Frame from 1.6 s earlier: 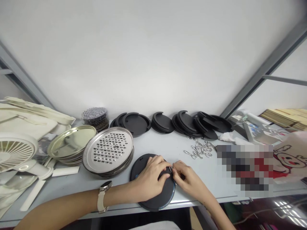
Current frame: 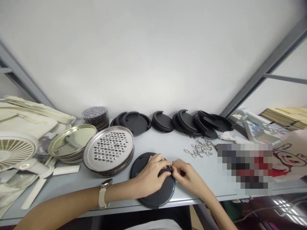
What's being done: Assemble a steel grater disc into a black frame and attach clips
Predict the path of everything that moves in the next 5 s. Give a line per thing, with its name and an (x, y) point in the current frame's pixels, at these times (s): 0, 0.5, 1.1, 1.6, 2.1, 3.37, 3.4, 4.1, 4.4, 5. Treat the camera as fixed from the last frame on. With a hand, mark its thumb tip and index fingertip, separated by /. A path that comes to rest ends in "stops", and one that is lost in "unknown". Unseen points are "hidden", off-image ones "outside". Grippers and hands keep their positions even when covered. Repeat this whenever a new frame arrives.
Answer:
right hand: (173, 168)/(180, 177) (171, 166)/(175, 176) (171, 167)/(178, 176) (172, 168)/(180, 176) (172, 167)/(178, 177) (172, 166)/(178, 177) (172, 166)/(178, 177) (172, 166)/(180, 177) (171, 164)/(171, 173) (172, 166)/(177, 176)

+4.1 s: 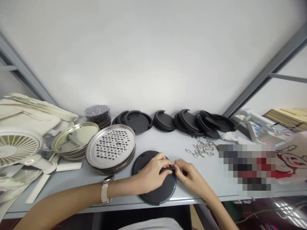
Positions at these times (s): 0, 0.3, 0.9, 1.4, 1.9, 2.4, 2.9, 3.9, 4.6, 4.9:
right hand: (174, 166)/(181, 176) (173, 164)/(173, 172) (173, 166)/(179, 176) stops

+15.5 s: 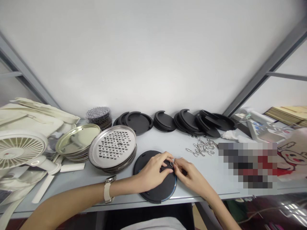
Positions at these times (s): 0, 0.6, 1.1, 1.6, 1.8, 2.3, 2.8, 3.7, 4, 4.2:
left hand: (172, 170)/(176, 162) (171, 171)/(176, 163) (171, 171)/(175, 161) (171, 170)/(176, 163) (171, 170)/(176, 163) (171, 170)/(173, 157) stops

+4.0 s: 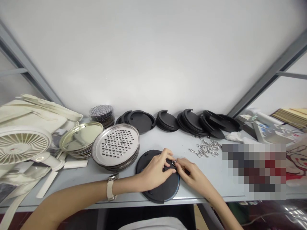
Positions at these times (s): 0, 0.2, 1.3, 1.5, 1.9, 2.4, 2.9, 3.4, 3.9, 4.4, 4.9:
left hand: (175, 172)/(175, 158) (175, 171)/(176, 159) (175, 172)/(176, 159) (175, 172)/(177, 159) (175, 171)/(177, 159) (175, 172)/(176, 157) (176, 172)/(177, 159) (175, 172)/(177, 160) (174, 171)/(177, 155) (173, 171)/(174, 148) (173, 171)/(172, 144)

